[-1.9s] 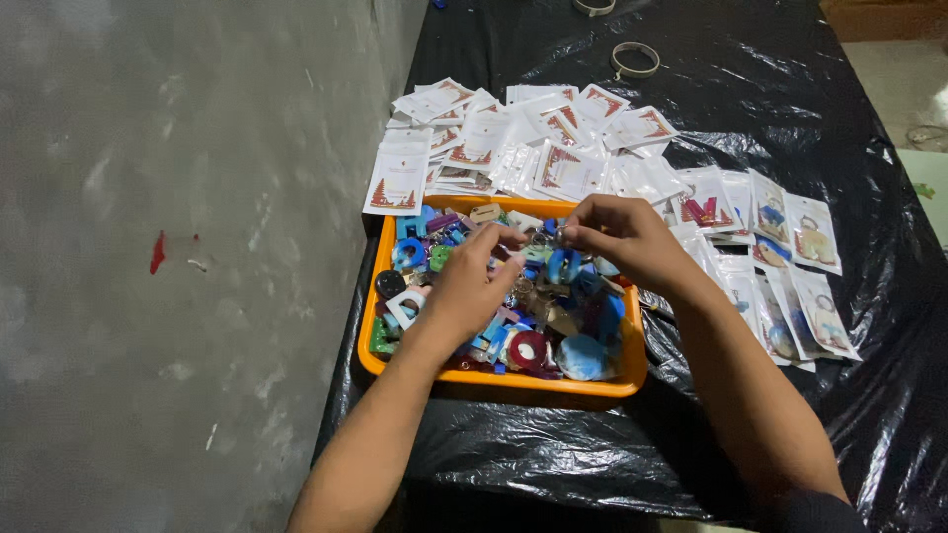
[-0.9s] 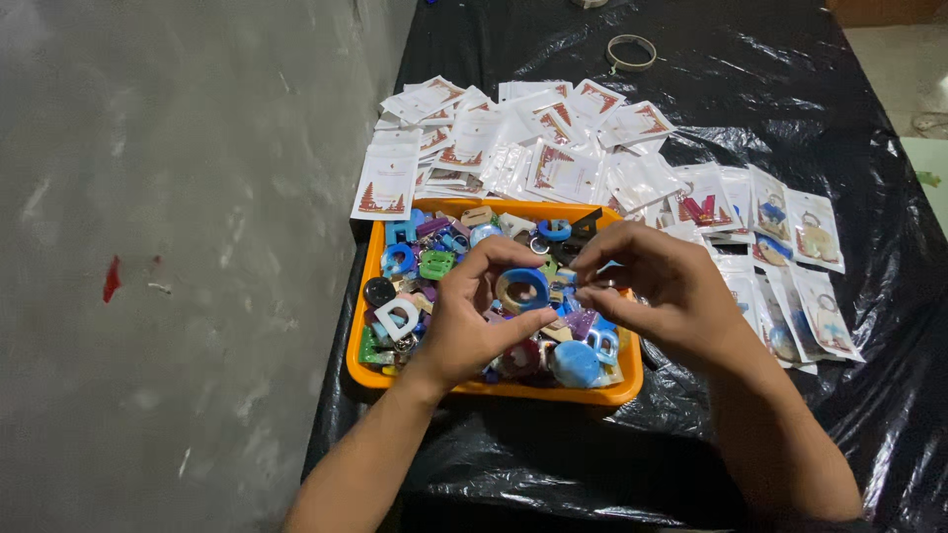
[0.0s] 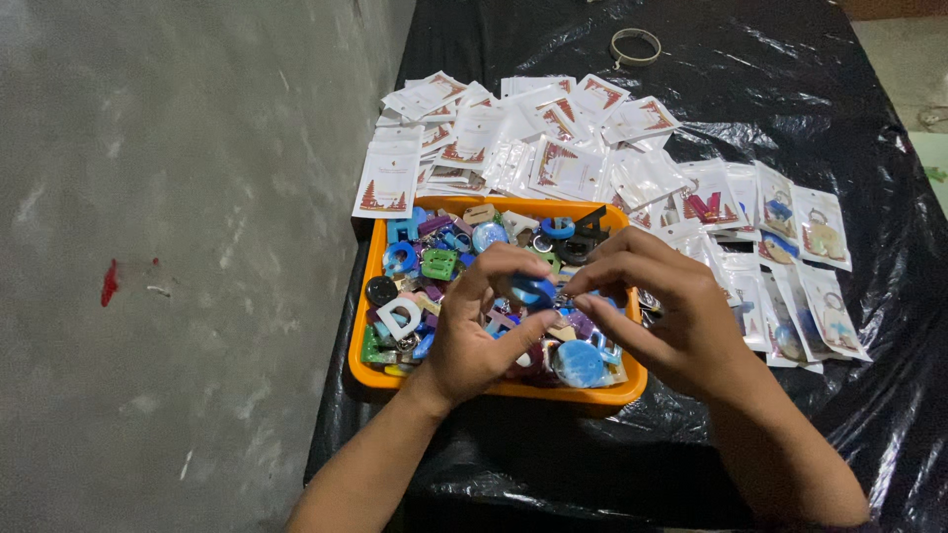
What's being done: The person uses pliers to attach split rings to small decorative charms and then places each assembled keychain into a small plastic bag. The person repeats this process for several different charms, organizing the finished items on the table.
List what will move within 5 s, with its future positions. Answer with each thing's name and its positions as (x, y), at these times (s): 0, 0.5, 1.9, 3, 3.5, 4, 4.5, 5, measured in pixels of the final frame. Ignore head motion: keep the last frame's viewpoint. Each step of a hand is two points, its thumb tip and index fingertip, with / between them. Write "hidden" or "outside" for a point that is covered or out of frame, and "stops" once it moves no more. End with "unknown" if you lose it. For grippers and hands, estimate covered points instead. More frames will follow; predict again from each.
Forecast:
blue letter O keychain: (532, 292) (562, 318) (564, 298) (546, 308) (551, 306) (561, 320) (563, 315) (566, 331)
left hand: (553, 317)/(542, 272) (551, 308)/(544, 290) (539, 288)/(522, 295) (561, 299)/(560, 287) (563, 303)/(556, 299) (550, 299)/(544, 298) (549, 301)/(544, 298) (562, 309)/(553, 305)
right hand: (581, 300)/(569, 292) (568, 301)/(553, 287) (555, 298)/(552, 285) (559, 301)/(568, 298) (559, 303)/(570, 301) (618, 287)/(614, 274) (639, 360)/(673, 324) (652, 354)/(673, 335)

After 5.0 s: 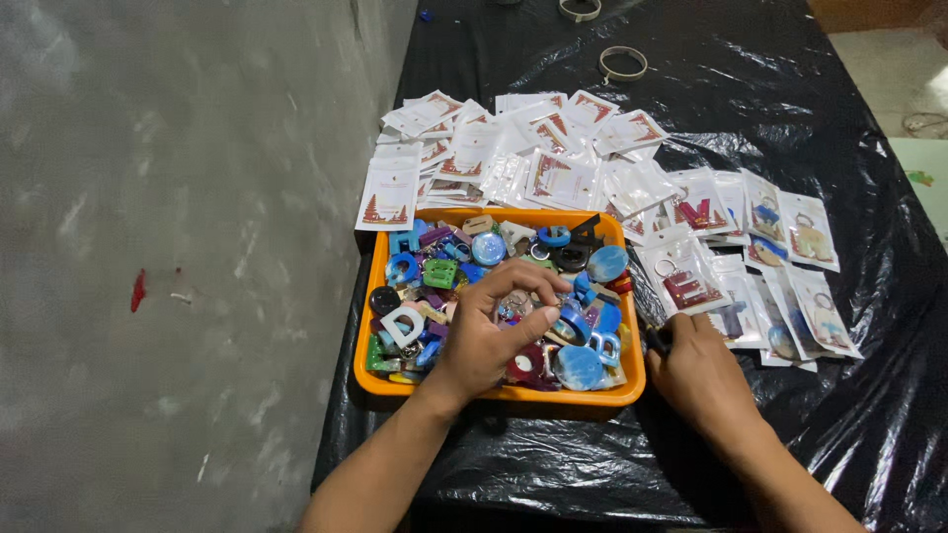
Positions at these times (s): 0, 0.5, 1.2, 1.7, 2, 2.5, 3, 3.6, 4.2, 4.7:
blue letter O keychain: (567, 329) (559, 330) (581, 348) (583, 350) (581, 351) hidden hidden hidden hidden hidden
black and yellow pliers: (653, 338) (690, 332) (642, 331) (638, 336) (638, 338) (635, 341) (635, 344) (633, 339) (637, 340) (634, 324)
left hand: (563, 308)/(554, 305) (562, 318)/(558, 317) (573, 325)/(572, 319) (572, 329)/(575, 322) (573, 330)/(575, 324) (576, 337)/(581, 323) (585, 349)/(579, 333) (583, 344)/(576, 334) (588, 346)/(582, 338) (582, 334)/(574, 332)
right hand: (651, 356)/(671, 337) (675, 344)/(676, 346) (653, 360)/(653, 305) (639, 361)/(653, 308) (638, 357)/(659, 308) (639, 350)/(660, 310) (636, 355)/(661, 315) (629, 352)/(653, 307) (636, 345)/(650, 311) (631, 334)/(656, 293)

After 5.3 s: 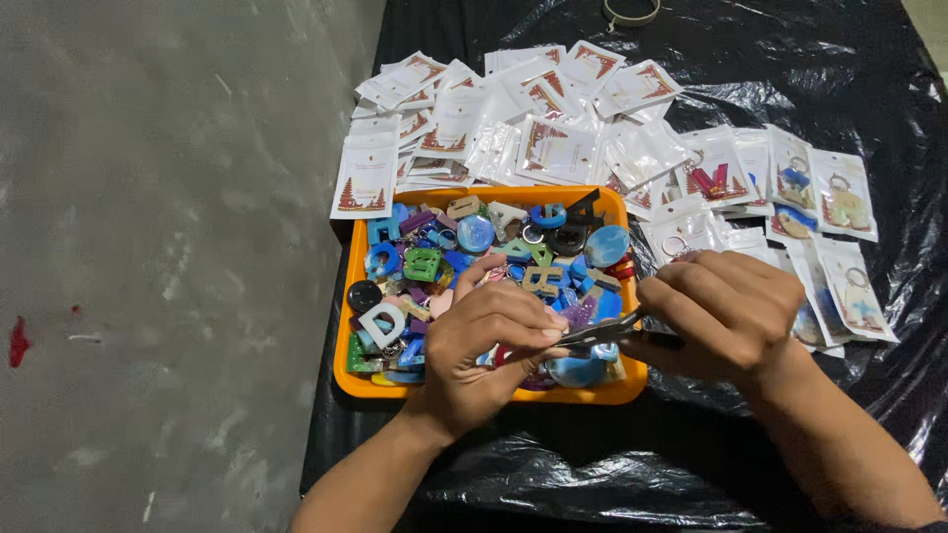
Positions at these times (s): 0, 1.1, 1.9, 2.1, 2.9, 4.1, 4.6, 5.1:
blue letter O keychain: hidden hidden hidden hidden hidden (544, 309) (528, 325) (512, 341)
black and yellow pliers: (622, 329) (631, 323) (634, 337) (637, 338) (638, 342) (660, 338) (663, 360) (663, 360)
left hand: (564, 350)/(550, 348) (552, 350)/(550, 354) (574, 362)/(561, 362) (573, 365)/(563, 355) (578, 382)/(548, 363) (541, 311)/(546, 285) (535, 307)/(541, 289) (534, 305)/(542, 290)
right hand: (613, 337)/(643, 289) (623, 302)/(642, 267) (631, 307)/(653, 290) (631, 308)/(653, 291) (660, 312)/(669, 287) (650, 334)/(679, 322) (622, 212)/(642, 161) (650, 182)/(655, 177)

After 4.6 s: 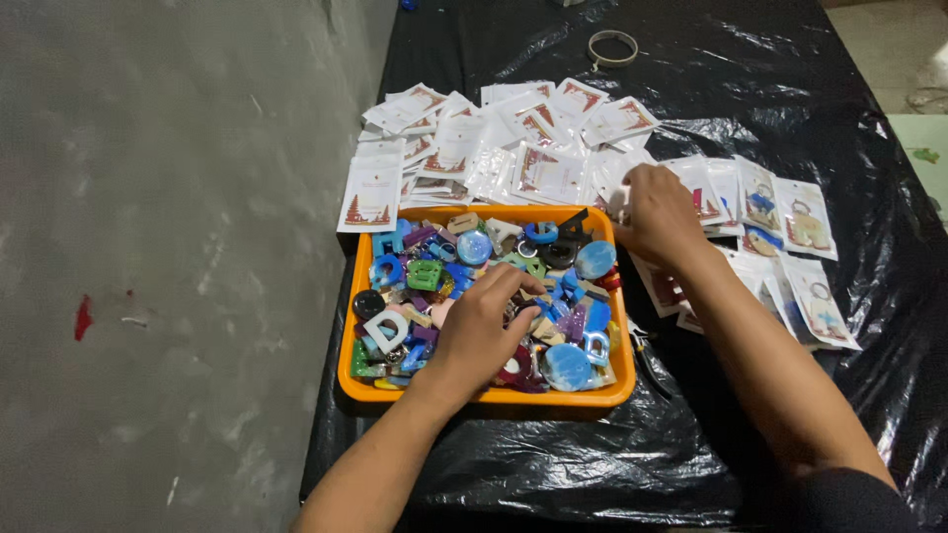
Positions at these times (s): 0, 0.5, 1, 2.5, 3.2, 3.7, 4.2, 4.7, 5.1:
blue letter O keychain: (528, 328) (513, 343) (498, 358) (571, 264) (602, 247) (587, 274) (565, 320) (529, 338) (529, 342)
small white printed zip bag: (618, 178) (619, 179) (549, 251) (500, 288) (536, 305) (545, 319) (557, 332) (551, 319) (545, 317)
left hand: (534, 312)/(539, 294) (532, 310)/(541, 295) (497, 275)/(537, 272) (477, 263)/(534, 246) (524, 289)/(560, 301) (536, 305)/(567, 313) (545, 300)/(570, 333) (533, 285)/(569, 308) (530, 278)/(573, 302)
right hand: (610, 231)/(628, 185) (635, 204)/(639, 198) (594, 276)/(601, 291) (578, 250)/(564, 235) (625, 252)/(617, 210) (606, 265)/(592, 253) (575, 303)/(571, 299) (559, 294)/(574, 335) (557, 288)/(557, 325)

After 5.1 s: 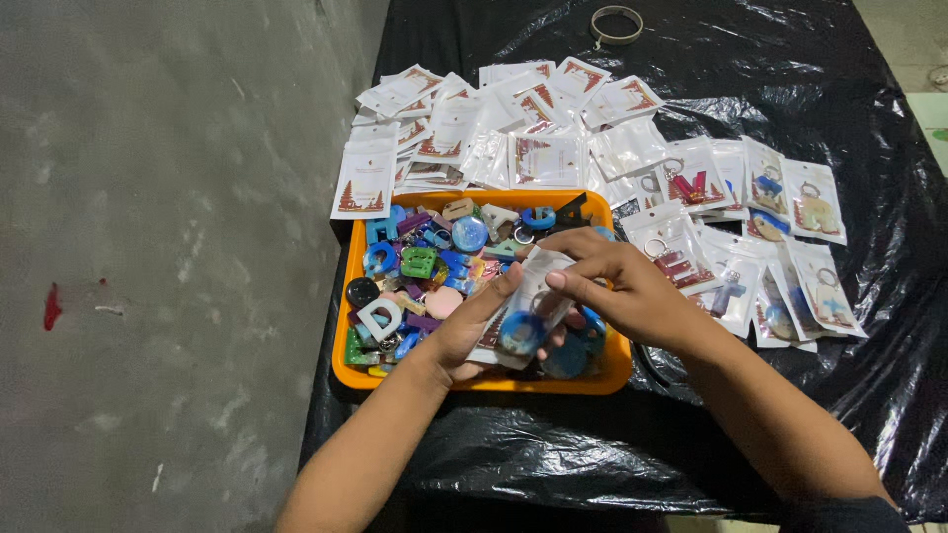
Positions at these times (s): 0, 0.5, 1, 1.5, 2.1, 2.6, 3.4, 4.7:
blue letter O keychain: (520, 332) (522, 340) (530, 345) (546, 332) (534, 338) (534, 339) (755, 271) (727, 266)
small white printed zip bag: (521, 309) (527, 313) (533, 320) (545, 307) (531, 307) (529, 310) (763, 252) (716, 250)
left hand: (521, 266)/(565, 291) (513, 259)/(584, 294) (519, 261)/(591, 293) (537, 267)/(541, 326) (523, 276)/(531, 285) (505, 274)/(521, 295) (483, 271)/(518, 270) (502, 263)/(511, 260)
right hand: (547, 276)/(549, 314) (552, 263)/(542, 301) (550, 273)/(554, 291) (550, 261)/(558, 235) (538, 273)/(532, 273) (574, 280)/(549, 269) (768, 242)/(809, 193) (708, 263)/(746, 234)

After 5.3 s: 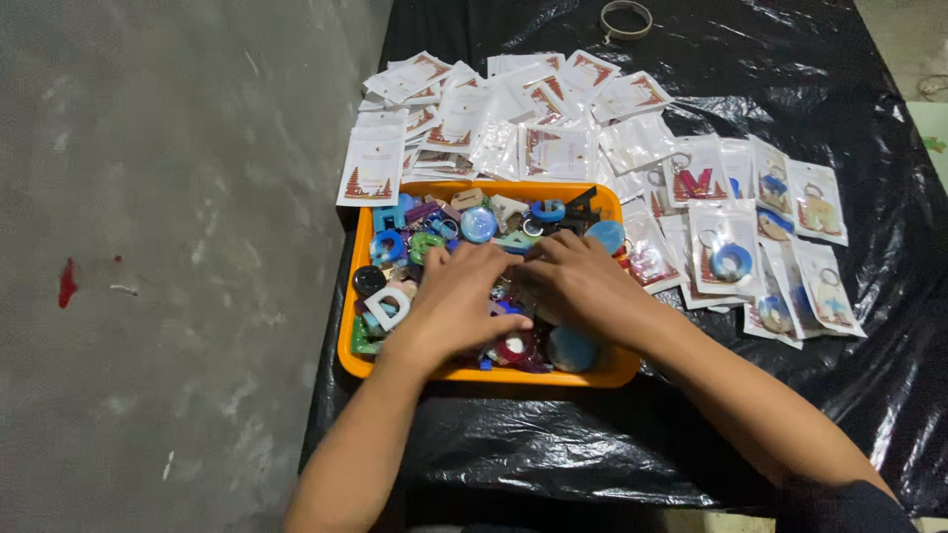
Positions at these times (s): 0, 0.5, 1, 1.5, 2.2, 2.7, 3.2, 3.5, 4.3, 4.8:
left hand: (522, 328)/(521, 265) (489, 304)/(484, 283) (476, 290)/(496, 257) (482, 310)/(483, 296) (458, 301)/(463, 297) (448, 294)/(457, 302) (462, 301)/(459, 310) (462, 294)/(462, 305) (513, 253)/(519, 247) (461, 292)/(476, 287)
right hand: (536, 294)/(526, 280) (537, 273)/(535, 245) (547, 228)/(549, 198) (510, 272)/(507, 244) (577, 227)/(587, 217) (499, 276)/(504, 251) (488, 281)/(484, 268) (493, 273)/(486, 267) (526, 241)/(527, 241) (499, 274)/(494, 271)

